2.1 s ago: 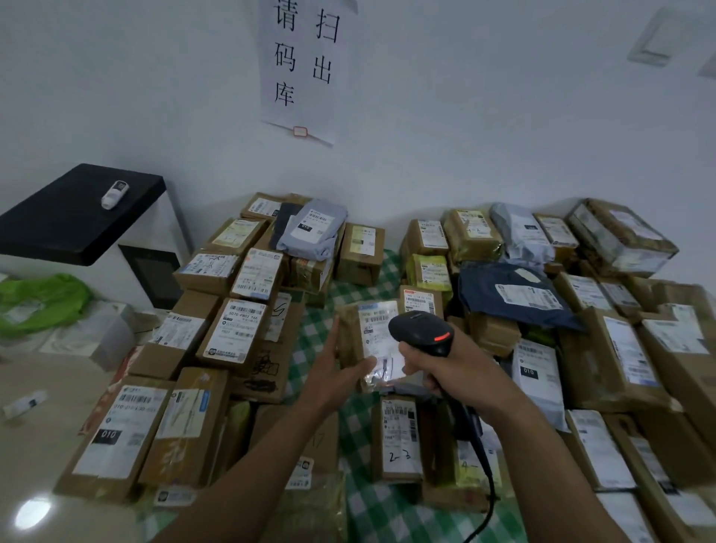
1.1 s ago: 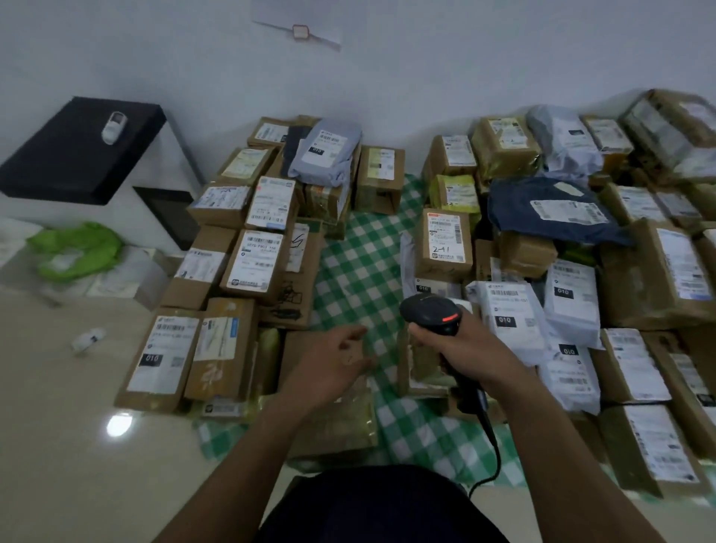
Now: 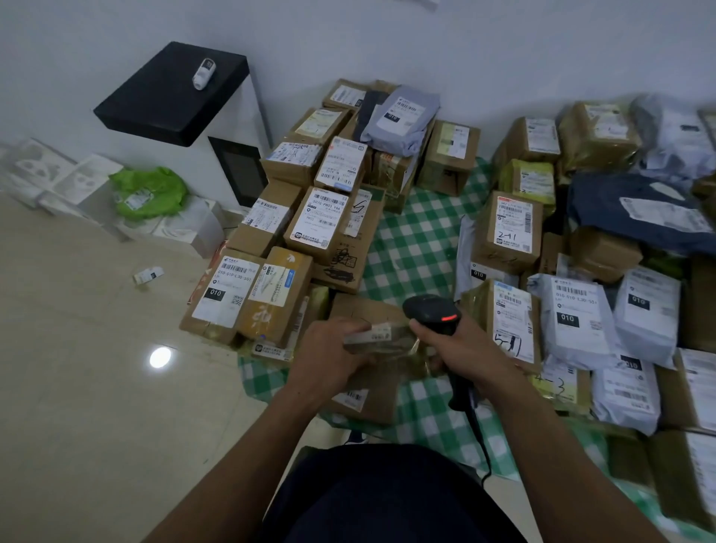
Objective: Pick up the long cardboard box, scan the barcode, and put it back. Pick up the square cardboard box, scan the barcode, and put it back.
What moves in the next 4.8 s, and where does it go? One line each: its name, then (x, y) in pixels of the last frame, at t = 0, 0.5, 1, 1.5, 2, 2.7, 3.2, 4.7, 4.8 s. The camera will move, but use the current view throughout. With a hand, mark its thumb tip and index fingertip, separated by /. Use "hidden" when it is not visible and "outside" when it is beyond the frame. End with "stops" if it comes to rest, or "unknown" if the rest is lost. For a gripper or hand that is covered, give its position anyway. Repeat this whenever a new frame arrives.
black corded barcode scanner: (433, 315) (439, 312) (468, 233) (494, 222) (472, 246) (481, 237) (591, 182) (570, 166) (569, 167)
long yellow-taped box labeled 231: (378, 347) (385, 333) (414, 282) (425, 237) (402, 180) (405, 177) (495, 148) (565, 136) (565, 136)
square cardboard box with yellow-white label: (450, 154) (450, 154) (450, 154) (450, 154) (450, 154) (450, 154) hidden (472, 144) (475, 147)
left hand: (374, 354)/(370, 328) (375, 345)/(350, 314) (400, 309)/(407, 294) (399, 258)/(398, 224) (390, 189)/(375, 152) (393, 185)/(381, 149) (479, 162)/(473, 147) (479, 172)/(471, 172) (477, 167)/(467, 163)
right hand: (409, 320)/(420, 310) (416, 313)/(427, 305) (445, 238)/(455, 217) (466, 230)/(479, 206) (444, 263)/(464, 228) (453, 256)/(476, 216) (556, 189)/(566, 176) (556, 160)/(559, 167) (554, 162)/(557, 168)

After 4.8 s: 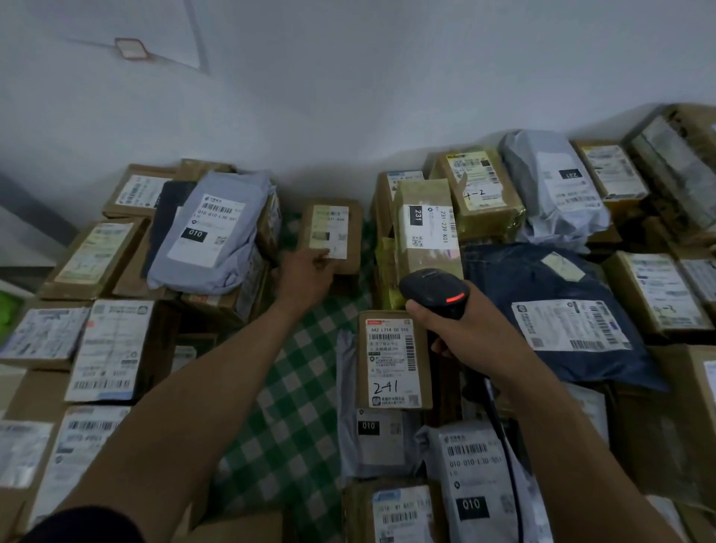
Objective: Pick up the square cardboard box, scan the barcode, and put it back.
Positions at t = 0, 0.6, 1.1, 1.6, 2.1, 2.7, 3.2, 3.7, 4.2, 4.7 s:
black corded barcode scanner: (435, 293) (431, 296) (429, 298) (446, 345) outside outside (402, 394) (412, 326) (403, 330) (348, 365)
square cardboard box with yellow-white label: (330, 235) (341, 255) (343, 264) (306, 253) (277, 340) (254, 341) (275, 273) (340, 266) (342, 275) (326, 298)
left hand: (337, 262)/(328, 252) (355, 294)/(327, 261) (342, 289)/(309, 254) (331, 303)/(247, 226) (306, 383)/(219, 293) (289, 381)/(194, 298) (304, 297)/(226, 235) (332, 281)/(324, 272) (350, 304)/(341, 278) (204, 258)/(199, 243)
right hand: (411, 301)/(423, 283) (405, 302)/(419, 286) (404, 306)/(417, 288) (408, 360)/(422, 320) outside/(336, 481) outside/(308, 502) (350, 412)/(371, 360) (378, 332)/(396, 313) (375, 331)/(384, 316) (314, 374)/(326, 347)

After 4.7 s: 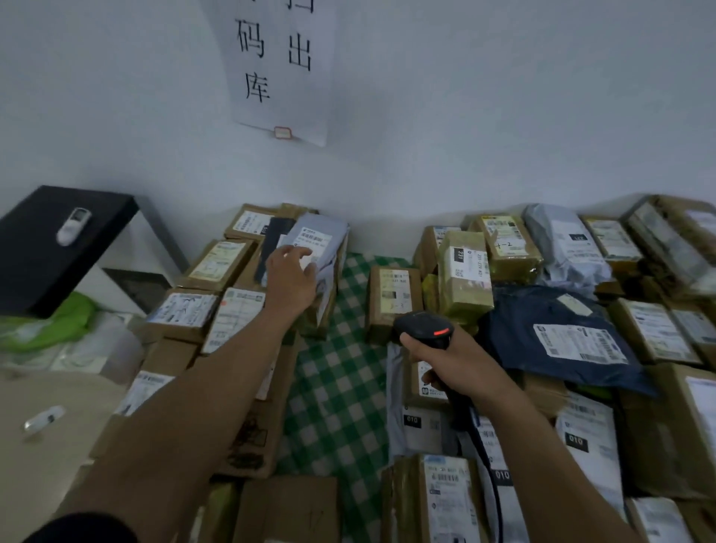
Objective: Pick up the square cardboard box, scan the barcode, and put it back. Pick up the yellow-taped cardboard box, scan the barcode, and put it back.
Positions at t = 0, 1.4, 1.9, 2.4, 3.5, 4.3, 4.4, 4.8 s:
black corded barcode scanner: (424, 330) (495, 370) (488, 387) (470, 403) (571, 401) (367, 416) stops
grayish-white plastic mailer labeled 010: (311, 249) (429, 316) (397, 306) (386, 302) (519, 320) stops
small cardboard box with white label: (208, 401) (208, 401) (208, 401) (208, 401) (208, 401) (221, 397) (228, 398) (249, 417)
left hand: (311, 264)/(307, 254) (415, 389)/(409, 344) (388, 378)/(372, 332) (376, 375)/(358, 330) (482, 356)/(485, 333) (255, 392)/(184, 345) (266, 398)/(204, 364) (267, 401)/(224, 365)
right hand: (402, 333)/(408, 320) (466, 377)/(487, 349) (457, 385)/(462, 362) (438, 403)/(438, 379) (539, 394)/(533, 402) (336, 427)/(348, 393) (336, 428)/(348, 395) (337, 429)/(349, 399)

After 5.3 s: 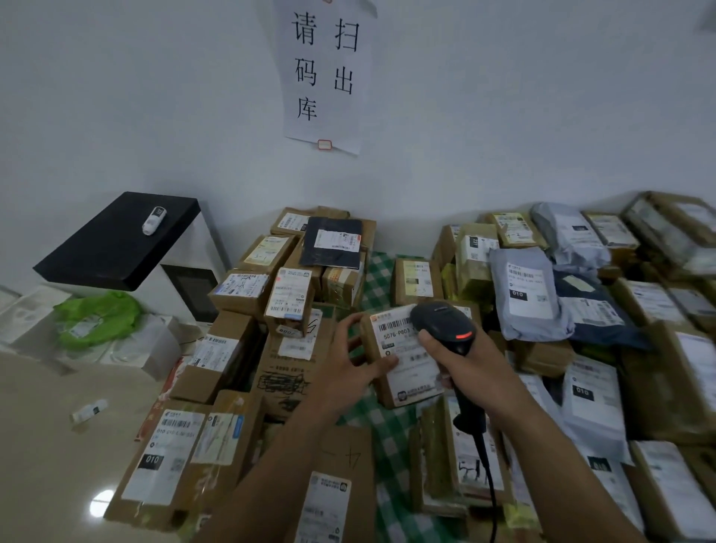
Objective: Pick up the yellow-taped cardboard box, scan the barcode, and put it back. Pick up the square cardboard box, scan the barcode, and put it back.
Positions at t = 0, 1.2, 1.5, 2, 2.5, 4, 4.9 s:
black corded barcode scanner: (444, 327) (446, 328) (459, 308) (469, 288) (469, 285) (441, 314) (457, 327)
small cardboard box with white label: (404, 354) (382, 322) (388, 302) (428, 264) (435, 271) stops
cardboard box with blue-edged white label: (290, 298) (290, 298) (290, 298) (290, 298) (290, 298) (401, 319) (382, 304)
left hand: (395, 358)/(368, 316) (384, 328)/(359, 285) (388, 305)/(349, 270) (424, 256)/(417, 247) (427, 281)/(422, 267) (409, 353)/(372, 310) (395, 346)/(349, 284)
right hand: (420, 330)/(428, 315) (424, 332)/(427, 316) (440, 308)/(440, 298) (453, 284)/(455, 284) (452, 282)/(454, 280) (421, 316)/(429, 298) (433, 331)/(439, 313)

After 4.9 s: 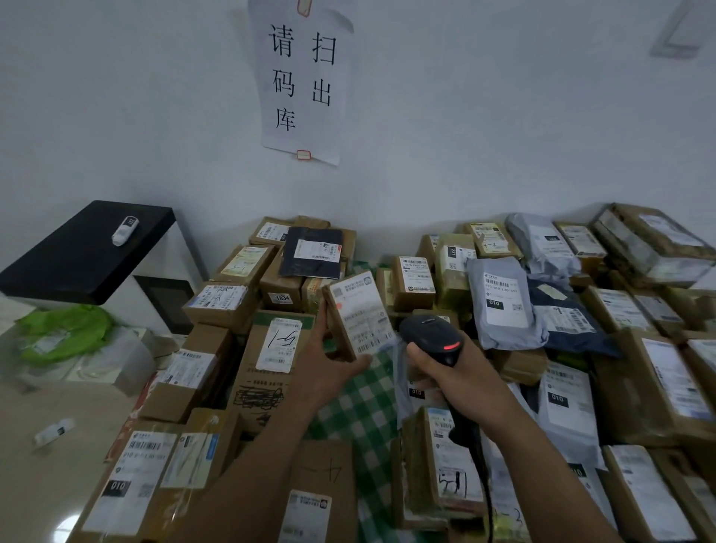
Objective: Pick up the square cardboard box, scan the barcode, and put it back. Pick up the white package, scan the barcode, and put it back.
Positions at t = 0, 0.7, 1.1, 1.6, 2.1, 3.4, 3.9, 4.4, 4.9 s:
black corded barcode scanner: (432, 339) (417, 349) (415, 348) (469, 305) (473, 294) (369, 343) (385, 350) (402, 356) (389, 360)
cardboard box with blue-edged white label: (358, 317) (350, 299) (350, 300) (398, 278) (427, 259) stops
green-edged cardboard box with scribbles: (268, 373) (268, 373) (268, 373) hidden hidden (332, 379) (347, 382) (360, 377) (333, 358)
left hand: (372, 358)/(326, 297) (365, 336)/(333, 283) (366, 336)/(328, 282) (402, 304)/(380, 268) (427, 263)/(420, 257) (332, 402)/(308, 380) (347, 414)/(331, 395) (357, 399)/(335, 375) (326, 400)/(299, 359)
right hand: (408, 344)/(414, 325) (396, 357)/(399, 340) (396, 358)/(397, 342) (448, 303)/(446, 301) (455, 293)/(452, 292) (349, 345)/(355, 336) (366, 351)/(372, 344) (382, 355)/(386, 350) (370, 362)/(371, 358)

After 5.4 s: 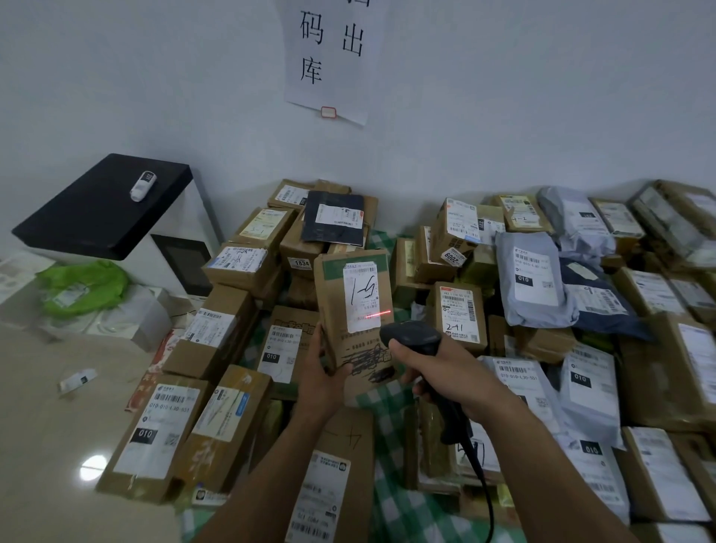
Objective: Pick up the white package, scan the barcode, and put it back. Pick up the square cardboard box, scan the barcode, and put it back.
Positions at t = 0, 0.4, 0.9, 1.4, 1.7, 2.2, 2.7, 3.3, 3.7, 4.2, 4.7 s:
black corded barcode scanner: (412, 338) (411, 337) (433, 331) (426, 352) (395, 398) (369, 459) (394, 432) (399, 410) (401, 409) (408, 407) (445, 388)
green-edged cardboard box with scribbles: (358, 325) (358, 323) (378, 345) (382, 353) stops
flat cardboard box marked 4-1: (330, 479) (330, 479) (330, 479) (330, 479) (331, 478) (333, 488) (346, 463) (327, 354) (324, 325) (338, 327) (384, 338)
left hand: (351, 364)/(327, 326) (351, 363)/(327, 327) (357, 370)/(362, 349) (363, 373)/(369, 375) (323, 449)/(314, 413) (315, 504)/(299, 473) (312, 495)/(291, 453) (322, 396)/(276, 348) (324, 365)/(276, 323) (331, 367)/(291, 325) (358, 348)/(353, 322)
right hand: (391, 341)/(393, 336) (392, 338)/(393, 334) (413, 328)/(415, 325) (406, 352)/(410, 347) (374, 401)/(377, 396) (344, 462)/(356, 451) (370, 439)/(387, 411) (374, 417)/(379, 395) (379, 414)/(380, 398) (386, 412)/(387, 397) (422, 390)/(425, 381)

